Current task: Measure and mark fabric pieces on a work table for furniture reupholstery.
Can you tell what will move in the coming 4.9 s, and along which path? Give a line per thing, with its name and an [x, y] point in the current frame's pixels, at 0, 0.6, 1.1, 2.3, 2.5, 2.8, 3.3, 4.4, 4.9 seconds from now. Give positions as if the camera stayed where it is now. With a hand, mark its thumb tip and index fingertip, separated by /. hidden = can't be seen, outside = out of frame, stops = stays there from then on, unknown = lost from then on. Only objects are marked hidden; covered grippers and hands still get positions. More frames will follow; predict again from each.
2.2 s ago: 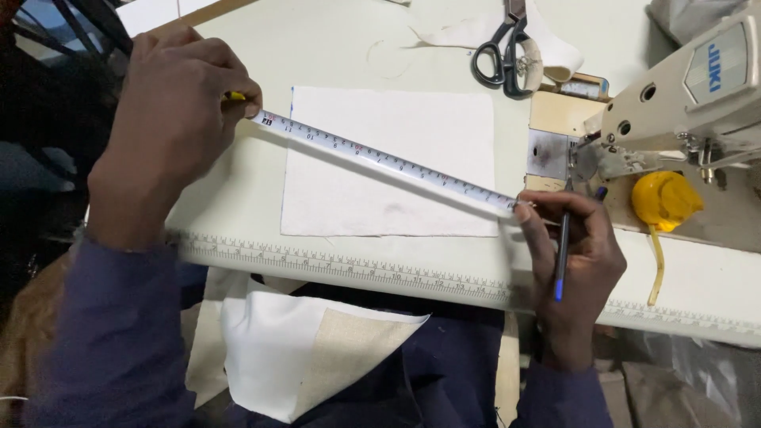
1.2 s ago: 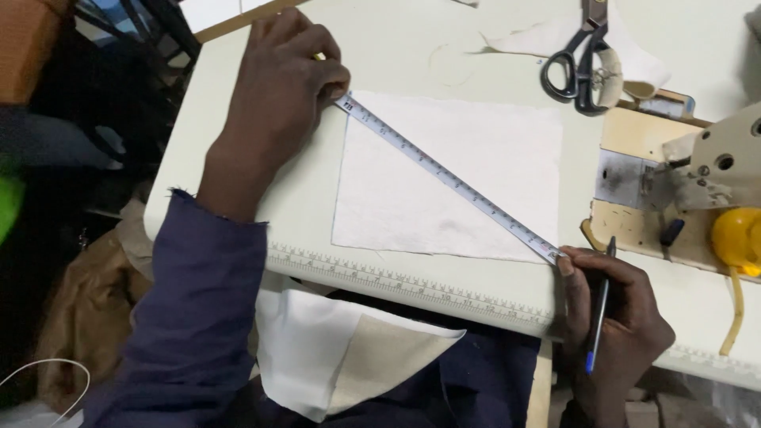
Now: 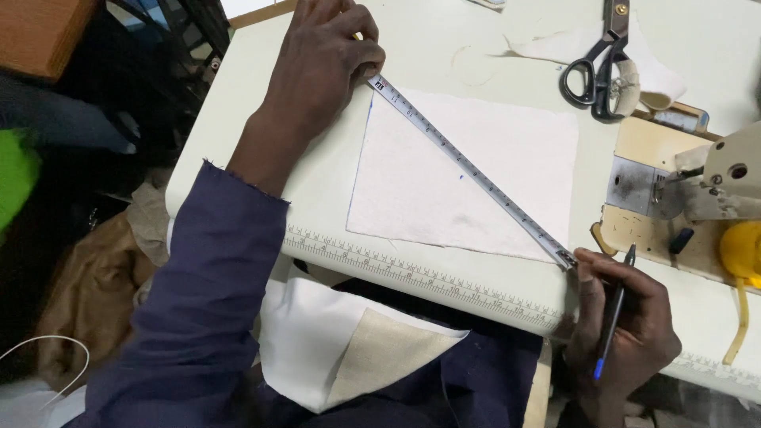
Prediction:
yellow retractable steel tape measure: [452, 153] [452, 149] [452, 149] [450, 146] [450, 147] [450, 149] [450, 148] [449, 144] [417, 132]
black pen with blue end: [615, 313] [619, 312] [609, 301] [605, 295] [607, 295] [606, 295] [605, 295] [724, 251] [449, 101]
left hand: [372, 56]/[368, 75] [373, 62]/[372, 66] [371, 58]/[369, 66] [355, 60]/[355, 76] [363, 58]/[361, 74] [363, 61]/[357, 78] [361, 59]/[357, 79] [368, 57]/[365, 70] [350, 68]/[347, 79]
right hand: [592, 262]/[602, 263] [594, 263]/[604, 260] [588, 255]/[596, 253] [587, 247]/[595, 245] [588, 248]/[596, 246] [589, 247]/[594, 247] [588, 248]/[593, 248] [648, 217]/[634, 191] [400, 110]/[403, 108]

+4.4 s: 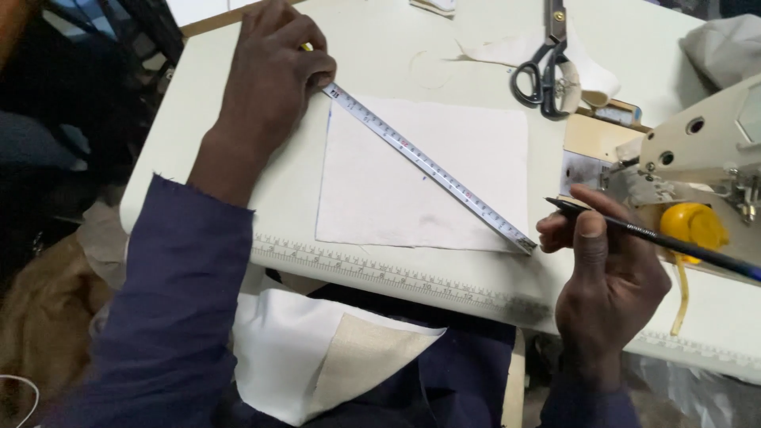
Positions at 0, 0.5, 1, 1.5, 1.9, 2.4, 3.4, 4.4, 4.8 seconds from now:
yellow retractable steel tape measure: [410, 151] [378, 141] [354, 122] [354, 123] [353, 120] [359, 112] [357, 112] [419, 134] [438, 105]
black pen with blue end: [654, 238] [405, 111] [393, 123] [394, 126] [394, 126] [395, 126] [396, 125] [547, 234] [512, 287]
left hand: [326, 70]/[324, 82] [308, 81]/[306, 92] [306, 81]/[301, 98] [304, 84]/[303, 98] [303, 86]/[302, 99] [305, 79]/[305, 90] [307, 80]/[307, 91] [329, 70]/[327, 81] [311, 59]/[315, 74]
right hand: [590, 211]/[577, 188] [358, 122]/[361, 119] [358, 128]/[357, 129] [359, 130]/[358, 132] [359, 130]/[357, 133] [363, 129]/[361, 130] [364, 129]/[361, 127] [499, 201]/[502, 184] [488, 274]/[490, 254]

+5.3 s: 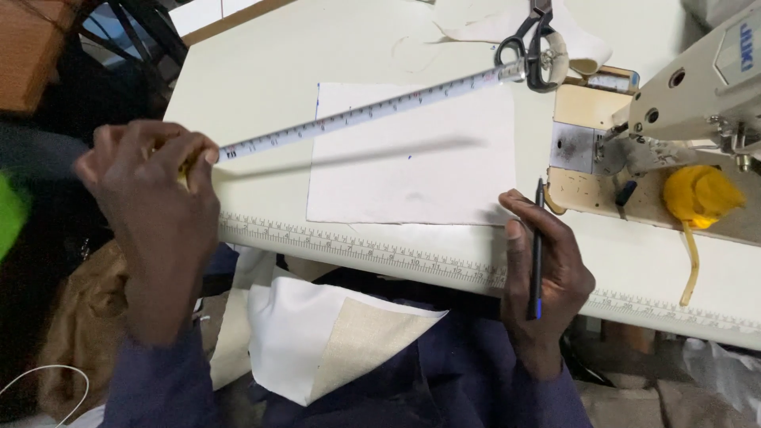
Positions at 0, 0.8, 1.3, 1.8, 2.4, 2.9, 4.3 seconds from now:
yellow retractable steel tape measure: [345, 119] [354, 182] [371, 142] [373, 124] [374, 128] stops
black pen with blue end: [537, 248] [550, 249] [546, 236] [545, 228] [541, 228] [534, 235] [528, 231]
left hand: [203, 153]/[203, 144] [223, 199]/[230, 197] [281, 72]/[280, 76] [286, 59]/[289, 58] [291, 66]/[291, 67] [288, 70]/[288, 73] [293, 65]/[293, 76]
right hand: [514, 225]/[517, 204] [532, 223]/[533, 206] [513, 210]/[520, 201] [508, 204]/[524, 197] [504, 204]/[521, 198] [498, 207]/[515, 202] [493, 206]/[509, 200]

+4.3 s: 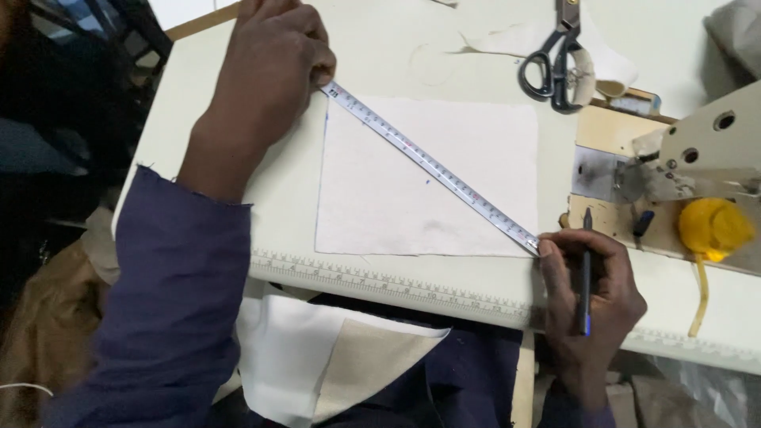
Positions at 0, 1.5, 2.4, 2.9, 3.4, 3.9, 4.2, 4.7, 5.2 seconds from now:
black pen with blue end: [586, 271] [588, 266] [581, 263] [579, 265] [585, 262] [611, 247] [599, 231] [638, 238] [576, 231]
left hand: [321, 72]/[321, 84] [323, 71]/[323, 77] [311, 57]/[314, 75] [317, 61]/[316, 75] [319, 64]/[320, 70] stops
right hand: [546, 242]/[564, 236] [552, 237]/[566, 231] [542, 234]/[558, 228] [543, 235]/[558, 230] [548, 233]/[562, 228] [573, 218]/[567, 195] [567, 213]/[552, 207] [623, 223]/[600, 216] [538, 215]/[536, 215]

